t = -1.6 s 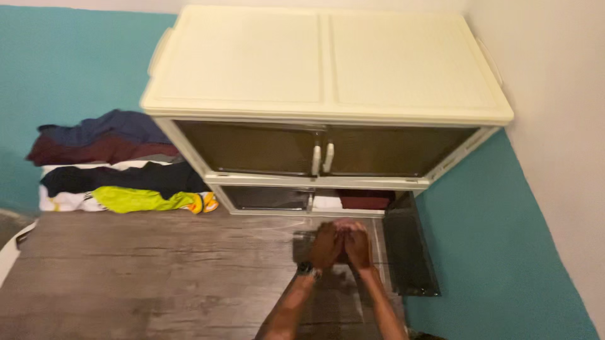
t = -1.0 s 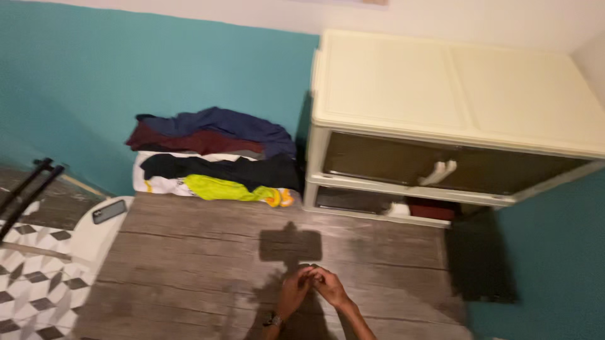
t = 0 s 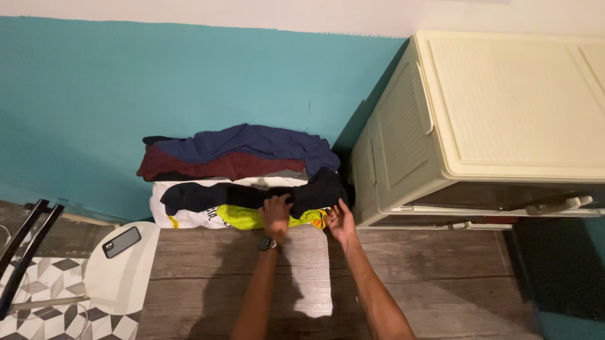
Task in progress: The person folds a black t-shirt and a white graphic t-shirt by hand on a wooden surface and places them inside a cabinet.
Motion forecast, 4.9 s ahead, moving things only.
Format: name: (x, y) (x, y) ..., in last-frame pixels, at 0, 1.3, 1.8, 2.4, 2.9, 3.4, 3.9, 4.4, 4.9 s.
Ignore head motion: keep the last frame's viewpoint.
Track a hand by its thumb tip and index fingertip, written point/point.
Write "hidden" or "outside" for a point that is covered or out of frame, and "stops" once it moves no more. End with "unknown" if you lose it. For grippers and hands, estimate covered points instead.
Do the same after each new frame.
black t-shirt with INDONESIA print: (257, 196) (337, 323) (344, 330) (339, 322) outside (343, 322) (344, 321) (333, 311) (329, 297)
left hand: (293, 205)/(286, 191) (343, 317)/(339, 309) (336, 314)/(331, 319) (338, 304)/(338, 312) (349, 307)/(347, 305) (300, 302)/(302, 298) (277, 302)/(274, 298) (257, 305)/(247, 295) (302, 320)/(298, 302)
right hand: (338, 194)/(336, 203) (369, 295)/(362, 297) (388, 290)/(389, 283) (355, 318)/(359, 314) (377, 311)/(369, 292) (387, 295)/(385, 291) (380, 317)/(385, 293) (402, 292)/(403, 280) (401, 297)/(409, 288)

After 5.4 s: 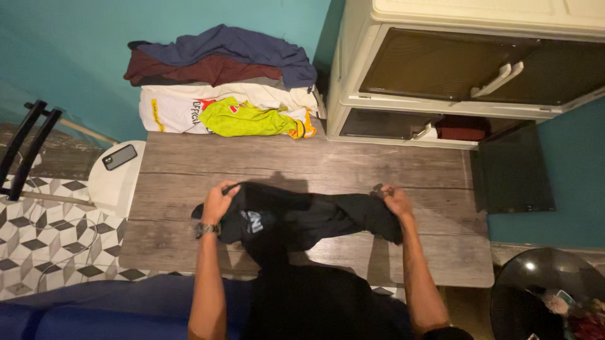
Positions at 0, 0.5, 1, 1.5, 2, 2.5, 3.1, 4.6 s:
black t-shirt with INDONESIA print: (298, 217) (293, 214) (303, 212) (306, 213) (309, 236) (316, 218) stops
left hand: (239, 188)/(236, 185) (233, 177)/(231, 174) (230, 179)/(231, 176) (246, 191)/(240, 182) (249, 223)/(249, 218) (242, 175)/(242, 170) (256, 174)/(247, 158) (260, 179)/(256, 164)
right hand: (381, 190)/(379, 185) (354, 208)/(357, 198) (378, 194)/(379, 179) (364, 211)/(370, 198) (377, 238)/(380, 241) (397, 178)/(398, 176) (393, 181)/(408, 175) (378, 176)/(382, 173)

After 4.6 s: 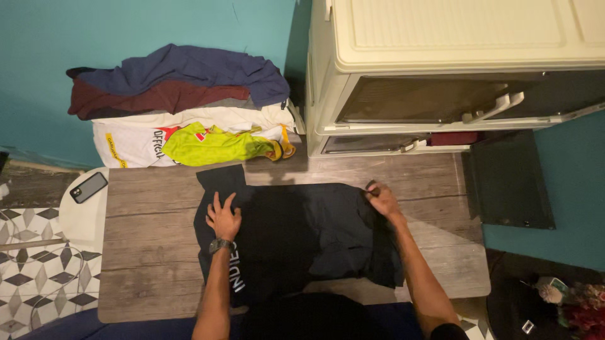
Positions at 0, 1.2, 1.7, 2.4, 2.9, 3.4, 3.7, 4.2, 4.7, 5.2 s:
white, lime green and red jersey: (192, 145) (192, 145) (196, 154) (208, 194) (184, 79) (229, 97) stops
white jersey with yellow and orange pattern: hidden hidden (205, 153) (205, 153) (205, 153) (205, 153) (204, 165) (163, 122) (165, 57) (175, 50)
left hand: (238, 209)/(232, 193) (225, 162)/(212, 147) (218, 171)/(216, 158) (168, 186)/(180, 176) (118, 80)/(121, 81) (187, 149)/(165, 142) (185, 159)/(161, 160) (104, 122)/(77, 127) (181, 124)/(147, 122) (202, 162)/(172, 153)
right hand: (364, 193)/(368, 187) (379, 170)/(375, 164) (274, 183)/(276, 150) (262, 200)/(258, 192) (261, 75)/(279, 52) (255, 148)/(249, 126) (265, 165)/(259, 153) (255, 119)/(251, 108) (238, 94)/(239, 59) (260, 136)/(265, 111)

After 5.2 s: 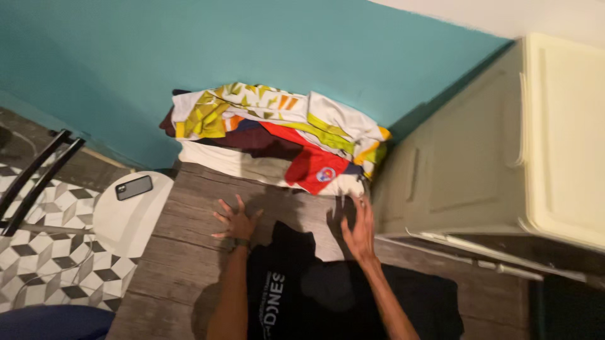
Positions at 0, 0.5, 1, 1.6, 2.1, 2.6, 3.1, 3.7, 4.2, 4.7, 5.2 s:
black t-shirt with INDONESIA print: (336, 300) (345, 310) (343, 307) (341, 295) (339, 285) (333, 277) (332, 278) (333, 284) (329, 292) (329, 301) (321, 298)
left hand: (263, 206)/(238, 188) (282, 244)/(278, 234) (294, 237)/(292, 219) (297, 238)/(295, 216) (286, 291)/(278, 271) outside/(291, 316) outside (238, 335)/(231, 332) outside outside outside/(241, 335)
right hand: (342, 215)/(356, 192) (416, 297)/(425, 281) (421, 286)/(436, 269) (414, 282)/(432, 266) outside/(457, 326) outside outside outside outside outside outside

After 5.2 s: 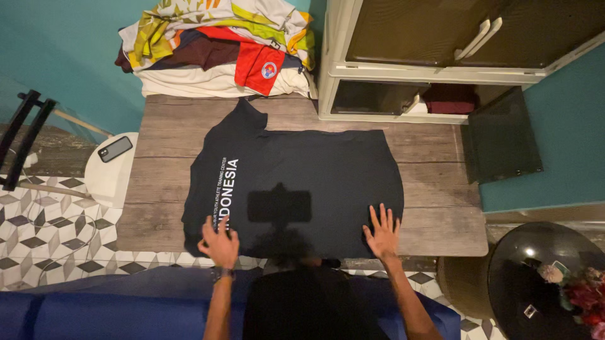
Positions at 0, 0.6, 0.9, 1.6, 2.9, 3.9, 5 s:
left hand: (232, 232)/(224, 218) (251, 208)/(244, 193) (245, 203)/(234, 190) (261, 150)/(252, 136) (234, 213)/(222, 200) (212, 241)/(201, 238) (223, 256)/(211, 247)
right hand: (363, 225)/(370, 204) (363, 208)/(376, 191) (368, 207)/(380, 190) (353, 160)/(366, 146) (377, 214)/(391, 200) (396, 232)/(405, 226) (372, 263)/(383, 244)

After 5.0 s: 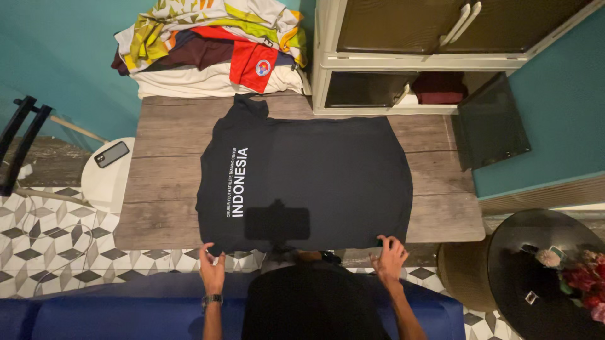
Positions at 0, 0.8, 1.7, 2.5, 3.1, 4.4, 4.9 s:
black t-shirt with INDONESIA print: (304, 184) (306, 185) (306, 186) (306, 183) (304, 164) (303, 168) (303, 162)
left hand: (223, 251)/(211, 242) (228, 257)/(227, 250) (223, 258)/(224, 249) (215, 244)/(214, 240) (209, 180)/(209, 180) (301, 202)/(328, 195) (272, 171)/(265, 156)
right hand: (370, 254)/(380, 235) (394, 240)/(418, 239) (393, 243)/(395, 236) (401, 242)/(400, 234) (402, 186)/(400, 182) (380, 177)/(393, 169) (380, 174)/(389, 167)

